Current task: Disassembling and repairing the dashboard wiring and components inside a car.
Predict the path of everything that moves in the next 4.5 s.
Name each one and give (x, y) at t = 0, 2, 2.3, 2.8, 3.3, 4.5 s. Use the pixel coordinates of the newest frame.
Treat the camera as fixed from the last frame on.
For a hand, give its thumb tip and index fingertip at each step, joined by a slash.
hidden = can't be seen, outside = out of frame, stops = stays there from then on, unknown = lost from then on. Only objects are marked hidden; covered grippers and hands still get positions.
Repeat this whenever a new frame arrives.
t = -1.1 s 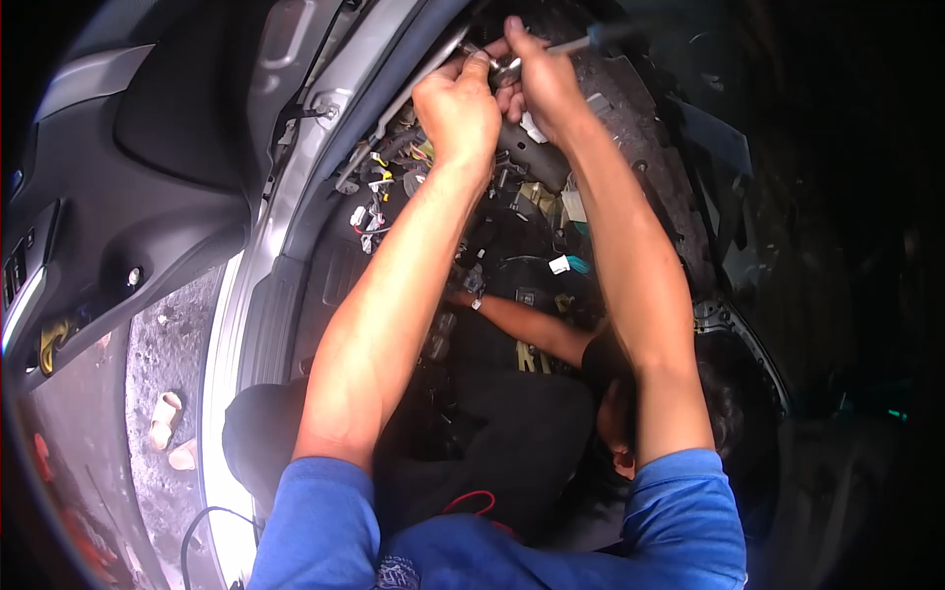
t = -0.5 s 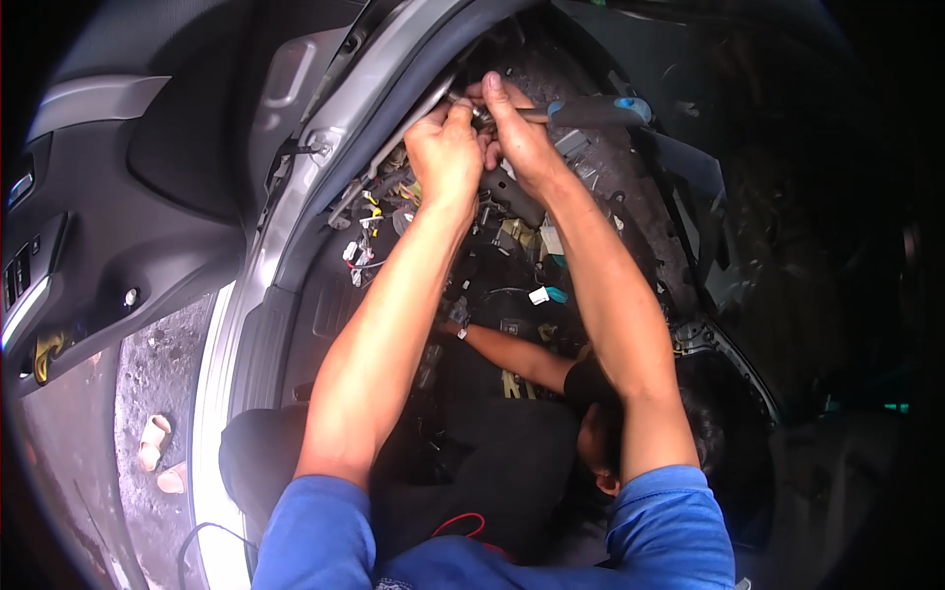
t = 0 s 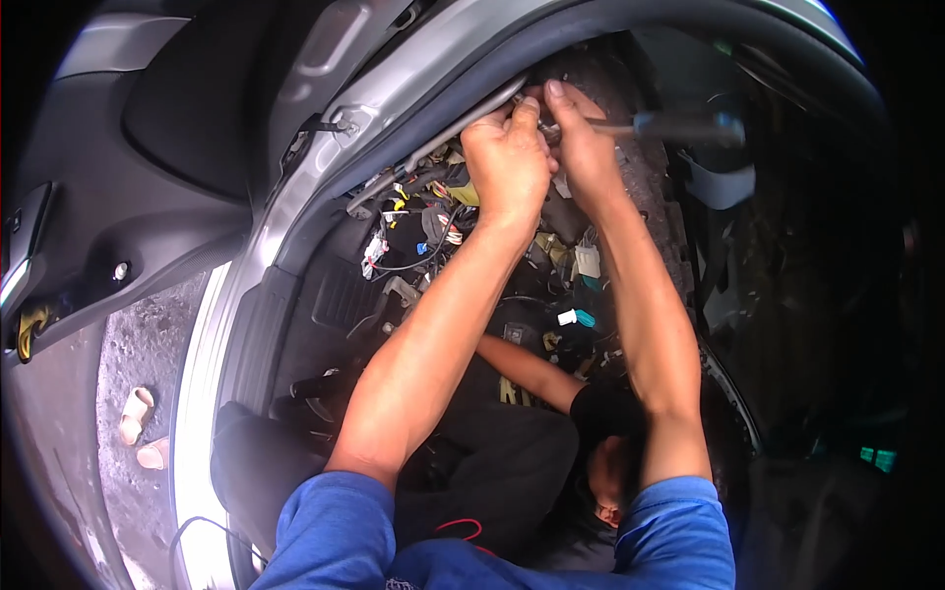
ratchet wrench with black and blue handle: (632, 127) hidden hidden hidden (508, 161) hidden
chrome socket: hidden hidden (548, 109) (555, 119) hidden (464, 48)
left hand: (534, 98)/(548, 112) (664, 111)/(656, 103) (737, 93)/(728, 94) (699, 107)/(691, 96) (605, 237)/(592, 226) unknown
right hand: (550, 82)/(525, 102) (478, 85)/(484, 62) (496, 72)/(489, 82) (501, 83)/(509, 81) (450, 102)/(481, 81) (468, 55)/(474, 51)

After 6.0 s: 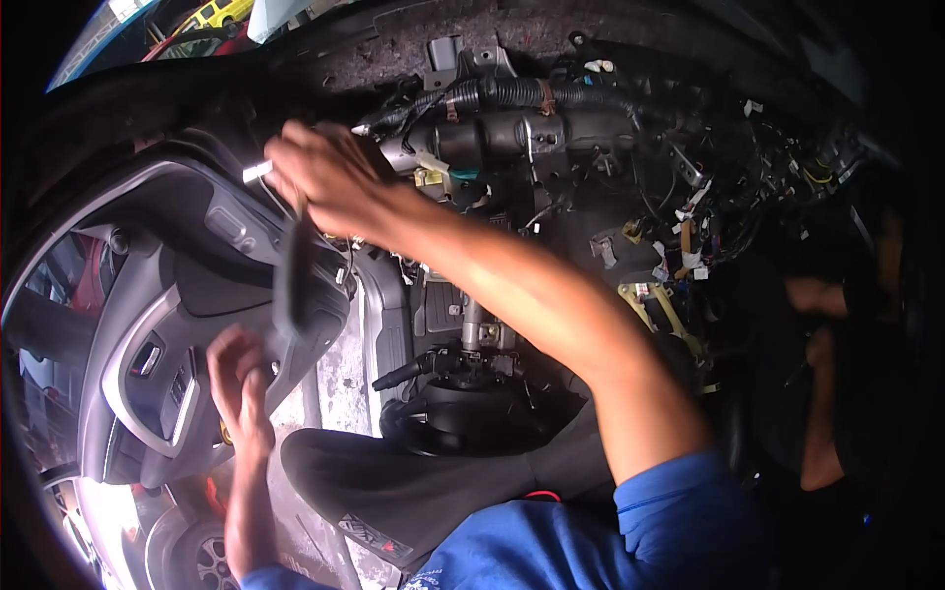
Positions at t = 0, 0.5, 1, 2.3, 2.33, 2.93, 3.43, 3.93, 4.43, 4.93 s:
ratchet wrench with black and blue handle: (297, 248) (531, 411) (554, 336) hidden hidden hidden hidden hidden hidden hidden
chrome socket: (257, 171) (491, 347) hidden hidden hidden hidden hidden hidden hidden hidden
left hand: (253, 371)/(233, 326) (546, 415)/(548, 400) (561, 351)/(556, 329) (369, 468)/(337, 440) (367, 467)/(335, 440) (373, 462)/(340, 443) (390, 316)/(387, 307) (379, 291)/(386, 272) (413, 325)/(414, 319) (380, 320)/(395, 298)
right hand: (276, 187)/(287, 180) (517, 357)/(506, 333) (562, 280)/(540, 292) (539, 294)/(539, 293) (536, 291)/(536, 289) (528, 270)/(531, 264) (545, 301)/(541, 306) (486, 315)/(479, 309) (470, 376)/(467, 362) (484, 358)/(478, 353)

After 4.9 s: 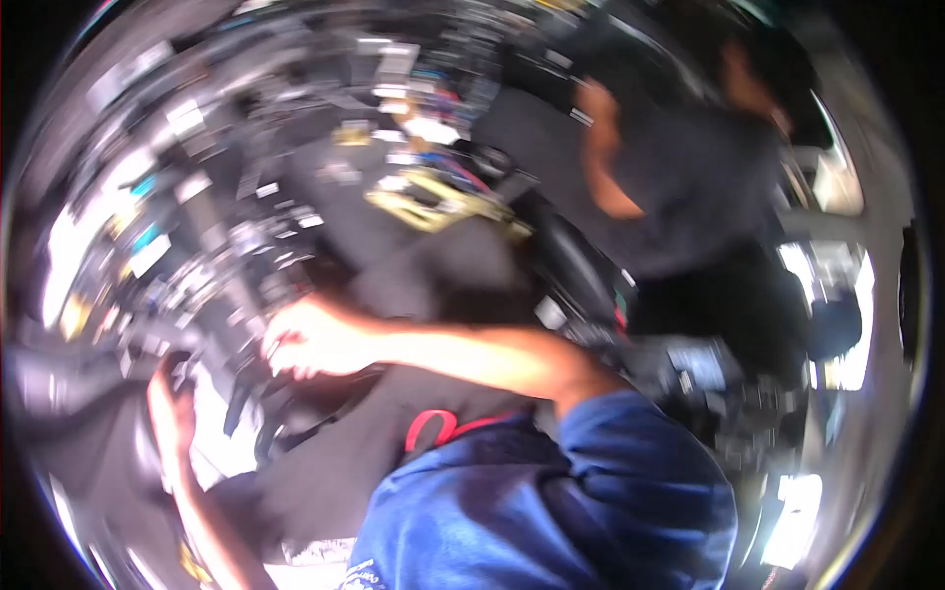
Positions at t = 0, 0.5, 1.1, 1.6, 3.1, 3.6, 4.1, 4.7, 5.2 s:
small metal bolt: hidden (151, 38) (163, 42) (172, 37) (171, 41) (172, 39) (169, 40) (171, 50) (169, 37)
left hand: (186, 386)/(184, 355) (275, 425)/(264, 395) (270, 410)/(253, 370) (274, 407)/(260, 368) (266, 402)/(260, 367) (268, 402)/(260, 367) (266, 403)/(259, 366) (270, 407)/(259, 366) (270, 411)/(258, 370)
right hand: (273, 357)/(267, 355) (154, 36)/(153, 28) (164, 45)/(161, 34) (172, 45)/(180, 23) (169, 49)/(184, 29) (169, 44)/(185, 29) (164, 47)/(186, 24) stops

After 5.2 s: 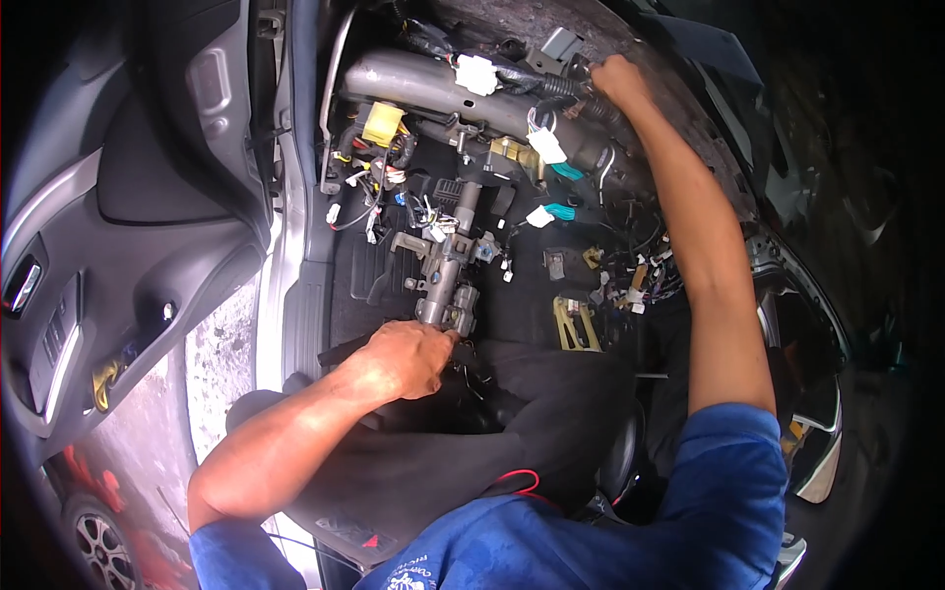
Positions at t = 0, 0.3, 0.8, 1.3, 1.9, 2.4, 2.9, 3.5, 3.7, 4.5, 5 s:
left hand: (425, 380)/(443, 343) (424, 379)/(442, 343) (422, 381)/(439, 346) (417, 373)/(440, 340) (409, 370)/(433, 344) (408, 371)/(432, 344) (397, 381)/(419, 346) (412, 372)/(435, 341) (404, 373)/(426, 341) (407, 378)/(424, 346) (400, 378)/(425, 338)
right hand: (588, 72)/(602, 71) (586, 76)/(601, 73) (578, 72)/(599, 73) (580, 67)/(589, 66) (580, 63)/(579, 62) (583, 62)/(582, 61) (558, 62)/(558, 61) (584, 58)/(582, 57) (570, 65)/(578, 66) (578, 61)/(595, 64) (582, 63)/(589, 68)

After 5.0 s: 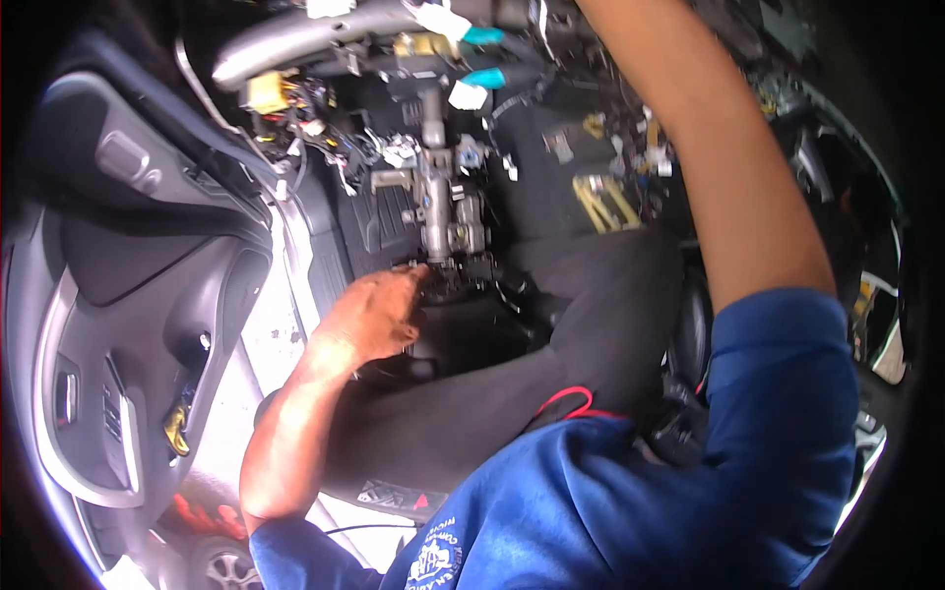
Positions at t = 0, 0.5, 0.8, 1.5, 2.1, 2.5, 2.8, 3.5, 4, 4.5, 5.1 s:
ratchet wrench with black and blue handle: hidden hidden hidden hidden (466, 199) hidden hidden hidden (519, 222) (594, 241) (536, 295)
long chrome extension bar: hidden hidden hidden hidden hidden hidden hidden hidden (532, 227) (505, 226) (410, 248)
chrome socket: hidden hidden hidden hidden hidden hidden hidden hidden hidden (537, 190) (450, 268)
left hand: (407, 320)/(423, 270) (341, 339)/(355, 298) (369, 362)/(375, 322) (382, 349)/(393, 319) (390, 335)/(397, 303) (384, 334)/(390, 304) (392, 349)/(397, 314) (520, 222)/(502, 213) (552, 242)/(547, 244) (514, 200)/(516, 220) (440, 249)/(437, 242)

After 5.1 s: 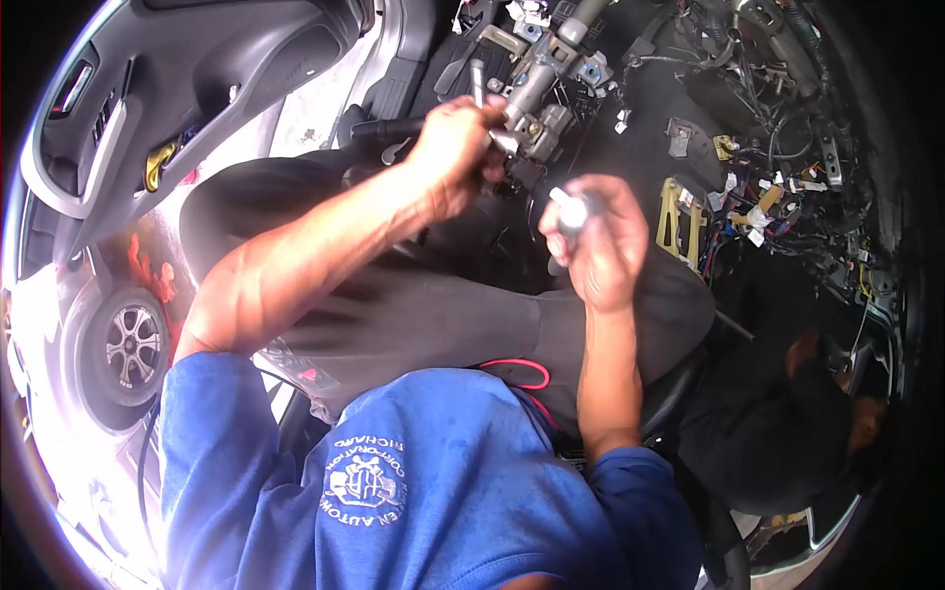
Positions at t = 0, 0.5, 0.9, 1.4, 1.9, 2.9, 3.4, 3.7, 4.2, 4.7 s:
ratchet wrench with black and blue handle: (570, 220) (549, 219) (536, 216) (554, 193) (629, 250) (652, 350) (756, 257) (756, 277) (836, 64) (780, 4)
long chrome extension bar: (478, 94) (507, 121) (512, 110) (510, 105) (581, 142) (657, 153) (820, 111) (828, 161) hidden hidden
chrome socket: (503, 140) (532, 130) (548, 115) (564, 136) (547, 119) (704, 20) hidden (822, 54) hidden hidden
left hand: (507, 114)/(509, 109) (526, 105)/(529, 116) (523, 80)/(528, 91) (538, 99)/(541, 104) (555, 63)/(550, 35) outside unknown
right hand: (592, 210)/(570, 183) (553, 229)/(569, 190) (582, 198)/(568, 172) (560, 200)/(575, 162) (589, 214)/(621, 181) (628, 285)/(661, 217) (806, 232)/(803, 178) (811, 268)/(813, 222) (809, 27)/(816, 28) outside

